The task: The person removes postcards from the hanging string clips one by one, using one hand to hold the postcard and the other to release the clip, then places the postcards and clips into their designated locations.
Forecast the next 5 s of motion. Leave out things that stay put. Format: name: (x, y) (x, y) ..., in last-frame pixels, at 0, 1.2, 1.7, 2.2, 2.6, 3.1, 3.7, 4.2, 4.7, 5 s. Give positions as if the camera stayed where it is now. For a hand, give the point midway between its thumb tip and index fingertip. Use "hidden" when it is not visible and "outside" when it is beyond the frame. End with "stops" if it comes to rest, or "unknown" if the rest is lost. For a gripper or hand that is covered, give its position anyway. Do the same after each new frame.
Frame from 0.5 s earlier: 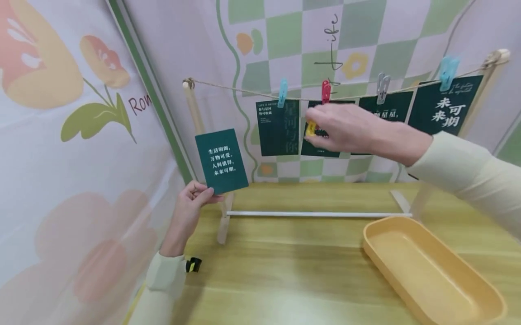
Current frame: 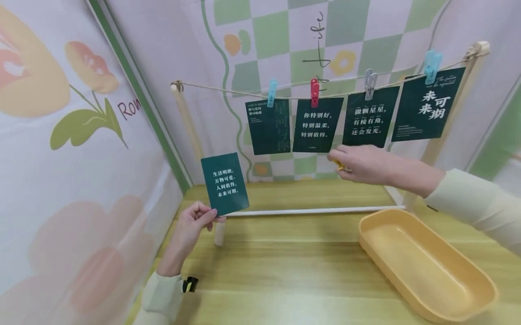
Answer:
green postcard with four text lines: (225, 184) (246, 228) (247, 241) (249, 251) (249, 258) stops
yellow clothespin: (338, 164) hidden hidden (377, 235) (382, 237) (387, 237) stops
left hand: (227, 212) (240, 250) (240, 261) (240, 266) (240, 270) (240, 257) (243, 226) (249, 195) (255, 160) unknown
right hand: (345, 168) (386, 232) unknown

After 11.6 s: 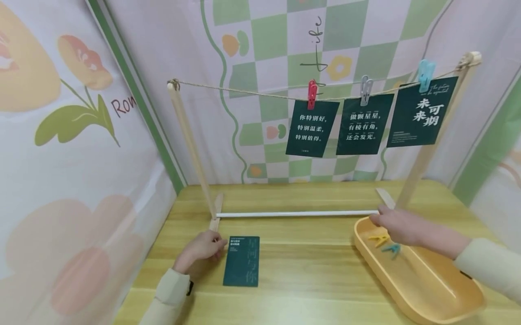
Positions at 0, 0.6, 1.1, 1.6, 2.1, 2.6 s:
left hand: (235, 246) (242, 226) (256, 216) (275, 193) (292, 159) unknown
right hand: (393, 227) (389, 195) (389, 161) (374, 131) (351, 100) unknown

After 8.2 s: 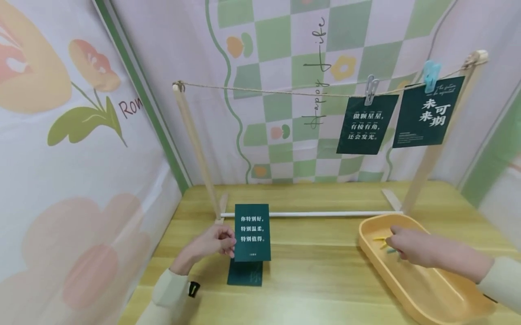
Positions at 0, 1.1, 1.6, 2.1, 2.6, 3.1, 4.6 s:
green postcard with three text lines: (252, 233) (245, 257) (246, 261) stops
left hand: (246, 243) (241, 261) (242, 264) (243, 260) (250, 238) (256, 213) unknown
right hand: (410, 254) (412, 264) (389, 226) (377, 184) (389, 136) (387, 102) unknown

